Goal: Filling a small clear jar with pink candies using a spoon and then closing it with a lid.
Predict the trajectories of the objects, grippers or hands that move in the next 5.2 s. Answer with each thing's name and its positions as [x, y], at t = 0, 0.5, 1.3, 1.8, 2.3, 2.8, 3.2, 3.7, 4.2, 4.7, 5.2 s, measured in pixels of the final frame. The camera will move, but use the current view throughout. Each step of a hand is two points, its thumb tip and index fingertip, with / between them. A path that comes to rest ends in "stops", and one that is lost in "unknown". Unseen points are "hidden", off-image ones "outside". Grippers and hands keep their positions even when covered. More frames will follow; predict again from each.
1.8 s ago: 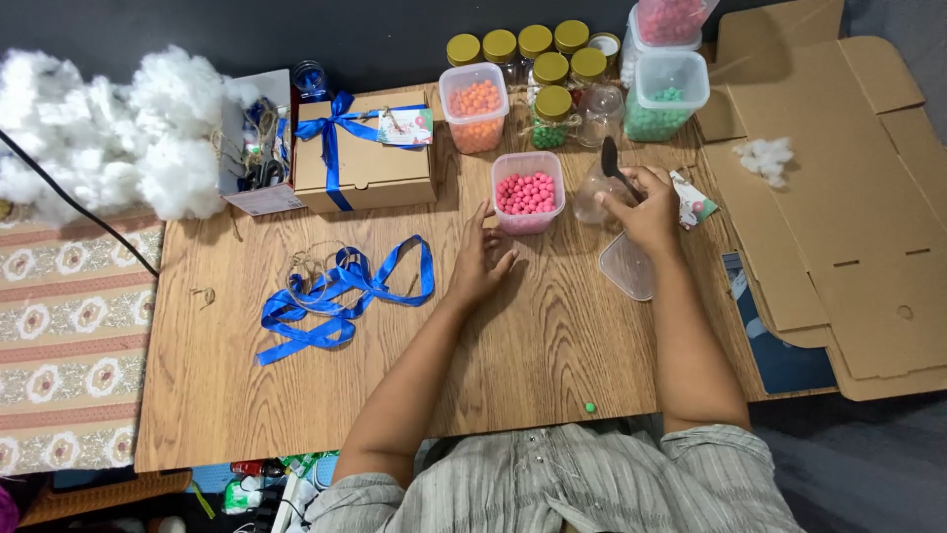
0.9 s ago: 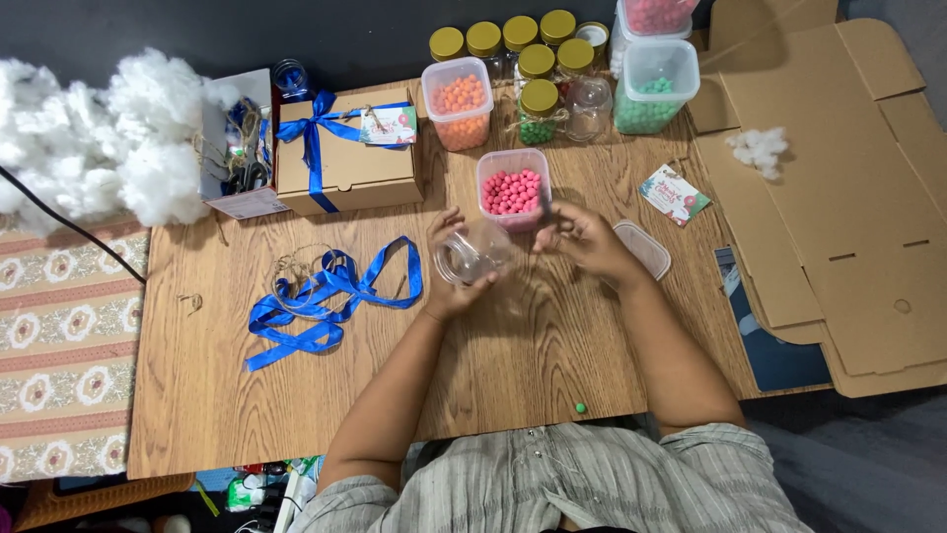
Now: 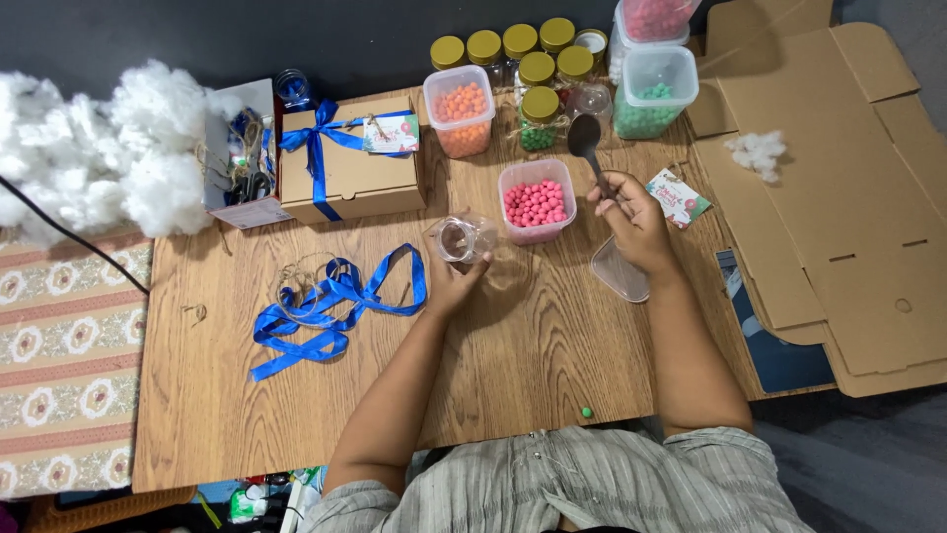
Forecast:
metal spoon: [599, 172] [579, 177] [579, 199] [580, 192] [578, 195] [571, 194] [571, 202] [582, 194] [536, 209] [569, 200] [586, 198]
right hand: [602, 199]/[594, 182] [608, 187]/[610, 179] [612, 184]/[592, 188] [628, 178]/[609, 182] [630, 185]/[610, 188] [605, 203]/[589, 198] [604, 190]/[585, 196] [631, 180]/[612, 184] [573, 220]/[559, 219] [601, 195]/[584, 197] [633, 179]/[613, 184]

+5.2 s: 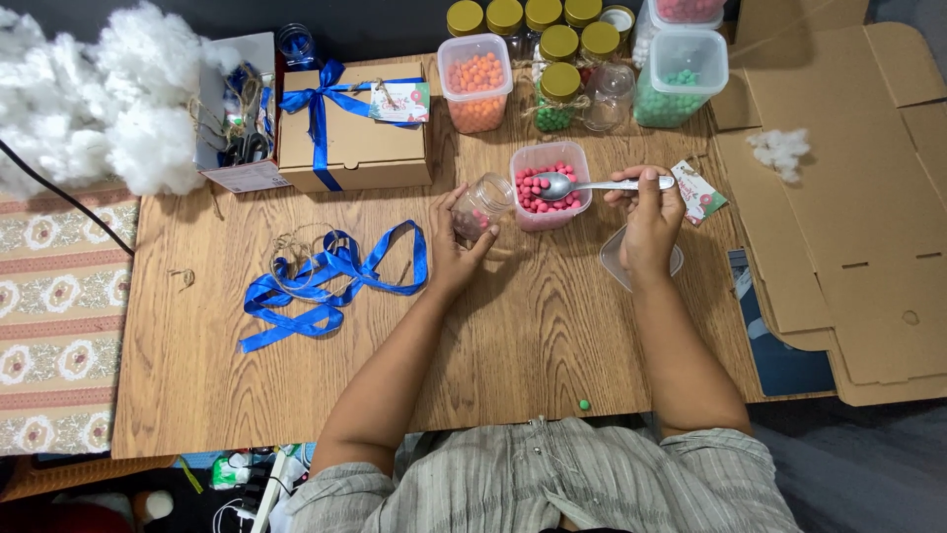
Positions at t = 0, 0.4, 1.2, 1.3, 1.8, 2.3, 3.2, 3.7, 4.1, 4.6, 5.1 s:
metal spoon: [602, 185] [603, 183] [585, 187] [587, 187] [592, 185] [594, 184] [585, 189] [602, 182] [566, 192] [584, 193] [603, 181]
right hand: [654, 169]/[632, 173] [660, 175]/[638, 178] [623, 182]/[604, 183] [626, 180]/[605, 182] [643, 171]/[622, 173] [646, 178]/[624, 177] [629, 175]/[609, 179] [653, 171]/[633, 171] [610, 200]/[594, 197] [617, 182]/[599, 187] [654, 169]/[635, 171]

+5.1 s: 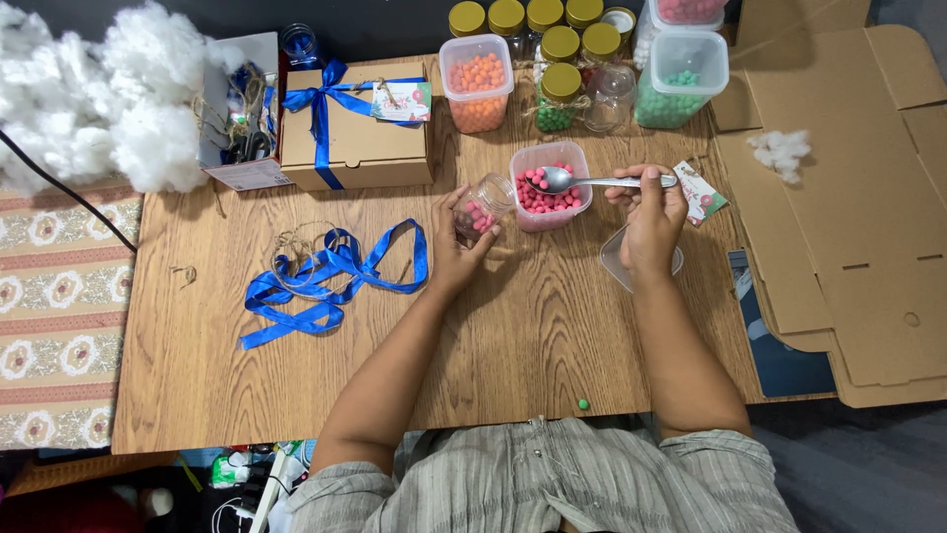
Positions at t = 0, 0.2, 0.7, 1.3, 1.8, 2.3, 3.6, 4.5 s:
metal spoon: [604, 181] [602, 182] [596, 182] [593, 186] [595, 183] [557, 190] [597, 182] [580, 191]
right hand: [655, 169]/[636, 171] [657, 176]/[637, 177] [631, 190]/[616, 184] [635, 173]/[615, 176] [647, 170]/[629, 172] [596, 205]/[581, 202] [647, 171]/[630, 172] [613, 182]/[596, 184]

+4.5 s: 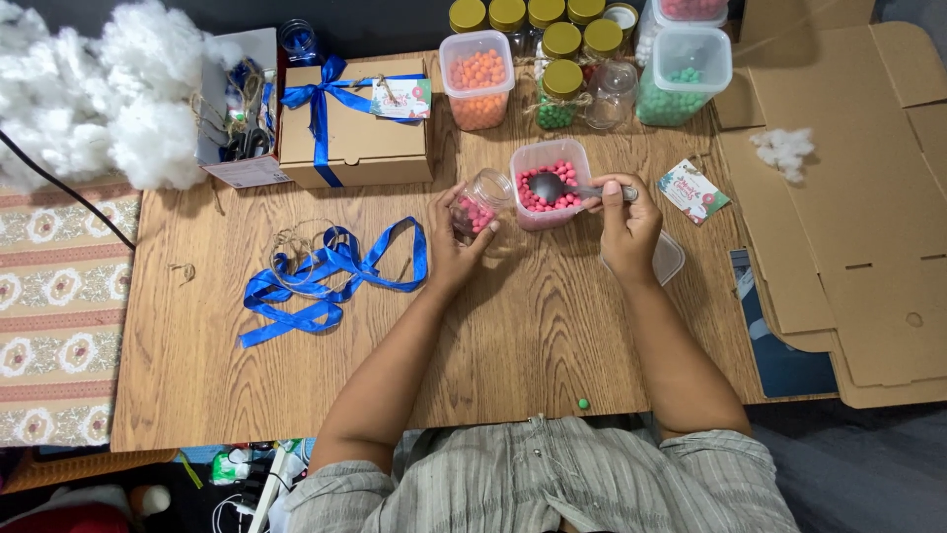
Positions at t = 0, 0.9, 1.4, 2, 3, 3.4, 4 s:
metal spoon: [582, 190] [604, 180] [576, 186] [588, 187] [589, 184] [600, 178] [593, 179]
right hand: [616, 180]/[598, 183] [657, 173]/[637, 175] [614, 198]/[599, 191] [626, 175]/[605, 181] [638, 172]/[619, 174] [657, 171]/[636, 173] [621, 182]/[605, 181]

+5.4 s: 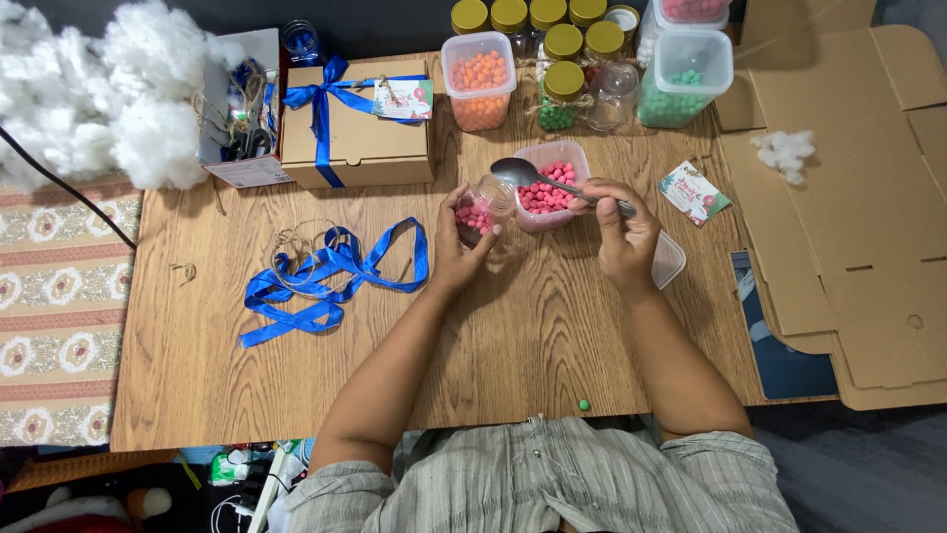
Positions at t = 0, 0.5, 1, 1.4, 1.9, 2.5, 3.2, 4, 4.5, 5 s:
metal spoon: [562, 187] [576, 190] [593, 185] [602, 182] [597, 181] [587, 189] [596, 186] [576, 188] [582, 192] [591, 184]
left hand: [503, 229]/[466, 184] [503, 230]/[466, 185] [504, 230]/[466, 186] [503, 229]/[466, 185] [502, 230]/[464, 186] [503, 230]/[465, 186] [502, 230]/[464, 186] [501, 231]/[463, 189] [499, 222]/[458, 191] [502, 237]/[463, 204]
right hand: [605, 196]/[588, 192] [605, 185]/[589, 188] [640, 172]/[621, 175] [652, 177]/[632, 178] [639, 183]/[619, 180] [632, 175]/[612, 179] [648, 181]/[627, 183] [600, 188]/[585, 188] [616, 180]/[598, 184] [637, 174]/[616, 178]

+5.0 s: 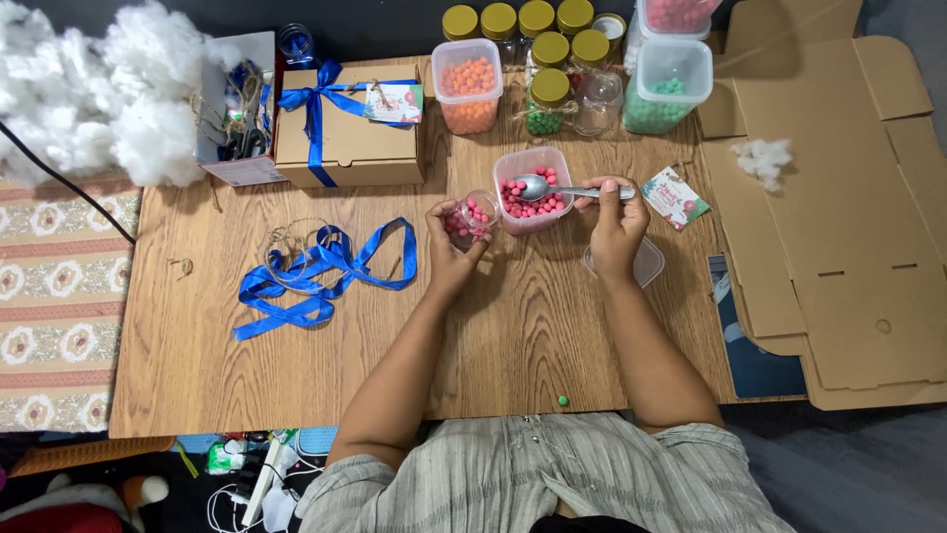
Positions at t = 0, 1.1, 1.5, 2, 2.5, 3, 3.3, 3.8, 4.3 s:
right hand: [614, 180]/[595, 184] [618, 178]/[600, 178] [608, 179]/[591, 176] [608, 180]/[592, 177] [598, 194]/[580, 186] [578, 197]/[566, 189] [578, 193]/[565, 194] [609, 180]/[592, 180] [614, 177]/[599, 177]

